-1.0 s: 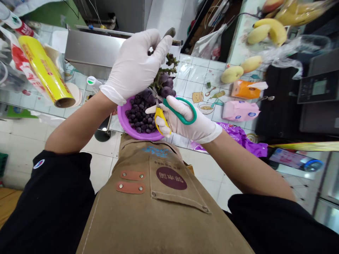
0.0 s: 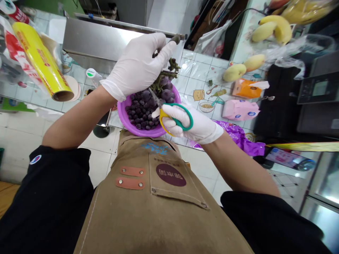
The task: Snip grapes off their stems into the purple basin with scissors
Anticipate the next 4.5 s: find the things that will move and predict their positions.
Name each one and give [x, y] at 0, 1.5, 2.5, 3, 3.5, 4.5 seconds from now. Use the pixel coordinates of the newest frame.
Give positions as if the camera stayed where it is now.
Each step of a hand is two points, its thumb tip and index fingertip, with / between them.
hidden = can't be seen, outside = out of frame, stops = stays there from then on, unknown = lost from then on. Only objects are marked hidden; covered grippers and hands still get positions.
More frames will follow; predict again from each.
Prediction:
bunch of purple grapes: [163, 81] [162, 83] [177, 87] [178, 86] [167, 89] [155, 83]
green and yellow scissors: [165, 111] [186, 131] [179, 116] [180, 112] [171, 113] [167, 112]
left hand: [175, 41]/[161, 64] [180, 28]/[162, 63] [190, 61]/[180, 68] [188, 59]/[178, 61] [175, 61]/[166, 74] [154, 41]/[150, 58]
right hand: [158, 105]/[156, 118] [189, 135]/[166, 138] [173, 113]/[194, 118] [173, 115]/[179, 124] [162, 118]/[175, 117] [156, 114]/[166, 118]

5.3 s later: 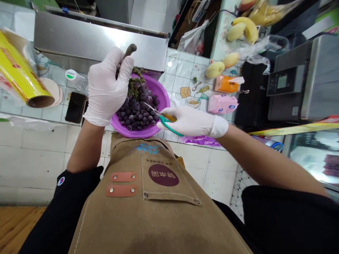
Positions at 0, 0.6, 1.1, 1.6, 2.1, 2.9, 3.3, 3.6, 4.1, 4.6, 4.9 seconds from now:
bunch of purple grapes: [136, 88] [146, 87] [150, 88] [142, 90] [140, 88] [140, 86] [142, 86] [140, 87] [134, 85] [133, 82] [135, 86]
green and yellow scissors: [162, 117] [160, 110] [163, 109] [160, 114] [158, 114] [162, 113] [159, 112] [158, 113] [164, 118] [156, 112] [157, 109]
left hand: [135, 55]/[124, 77] [146, 59]/[142, 74] [150, 61]/[146, 70] [139, 53]/[130, 76] [127, 46]/[125, 73] [131, 40]/[122, 73] [131, 36]/[124, 70] [124, 37]/[121, 71] [114, 33]/[116, 69] [118, 45]/[114, 76] unknown
right hand: [155, 126]/[163, 125] [150, 120]/[167, 113] [147, 115]/[168, 116] [150, 122]/[163, 122] [149, 121]/[163, 122] [155, 122]/[165, 122] [152, 120]/[163, 118] [153, 121]/[161, 120] [157, 126]/[162, 125] [148, 121]/[152, 119] [148, 120]/[155, 119]

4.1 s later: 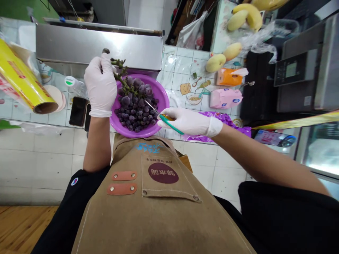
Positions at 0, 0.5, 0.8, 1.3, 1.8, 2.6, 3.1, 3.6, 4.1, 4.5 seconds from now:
bunch of purple grapes: [130, 87] [127, 84] [130, 87] [134, 92] [131, 94] [131, 98] [131, 109] [138, 114] [145, 116] [149, 114]
green and yellow scissors: [162, 117] [153, 111] [154, 109] [152, 114] [162, 116] [164, 114] [154, 124] [158, 128] [161, 124] [164, 125]
left hand: [106, 39]/[111, 72] [108, 51]/[109, 79] unknown
right hand: [156, 125]/[161, 124] [145, 121]/[151, 119] [145, 119]/[153, 119] [144, 121]/[158, 121] [147, 120]/[155, 126] [145, 117]/[158, 128] [156, 129]/[161, 125] [161, 134]/[169, 137] [158, 130]/[176, 127] [161, 131]/[174, 132]

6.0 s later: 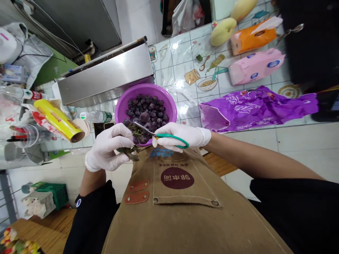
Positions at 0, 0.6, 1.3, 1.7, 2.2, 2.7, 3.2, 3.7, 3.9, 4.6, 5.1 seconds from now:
bunch of purple grapes: [138, 131] [135, 120] [132, 123] [130, 123] [128, 126] [127, 125] [125, 123] [129, 115] [130, 112] [136, 111] [137, 109]
green and yellow scissors: [159, 136] [164, 130] [153, 131] [150, 131] [149, 132] [153, 134] [156, 125] [164, 117] [161, 124] [157, 121] [157, 121]
left hand: [133, 161]/[132, 148] [140, 130]/[124, 132] [142, 135]/[130, 140] [141, 137]/[132, 141] [142, 142]/[133, 144] [136, 143]/[131, 143] [120, 123]/[114, 133] unknown
right hand: [153, 143]/[155, 148] [156, 132]/[159, 139] [144, 130]/[145, 140] [141, 132]/[145, 141] [139, 138]/[152, 140] [144, 140]/[154, 145] [149, 123]/[148, 136] [159, 115]/[155, 127] [156, 125]/[158, 134] [151, 125]/[156, 130] [152, 126]/[155, 130]

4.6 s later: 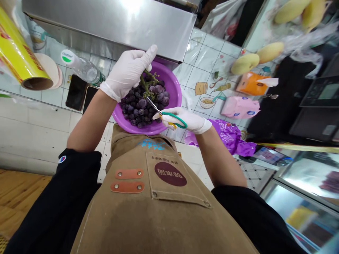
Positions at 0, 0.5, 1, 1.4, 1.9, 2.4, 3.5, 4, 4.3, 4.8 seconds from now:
bunch of purple grapes: [150, 92] [150, 90] [151, 91] [153, 92] [153, 93] [149, 88] [140, 85] [142, 85] [143, 85] [145, 90]
green and yellow scissors: [164, 115] [164, 114] [166, 114] [166, 115] [161, 116] [158, 126] [167, 119] [160, 113] [161, 112] [165, 111]
left hand: [162, 32]/[148, 71] [156, 35]/[146, 69] [160, 37]/[149, 71] [176, 42]/[157, 80] [175, 48]/[155, 81] [157, 34]/[145, 65] [127, 36]/[128, 53] [130, 38]/[134, 59] [130, 40]/[134, 61] [143, 52]/[140, 74]
right hand: [159, 117]/[154, 121] [158, 118]/[154, 122] [163, 115]/[155, 121] [167, 118]/[154, 123] [159, 117]/[151, 124] [157, 132]/[152, 134] [167, 112]/[157, 122] [152, 104]/[151, 115] [151, 103]/[154, 115] [156, 98]/[154, 115]

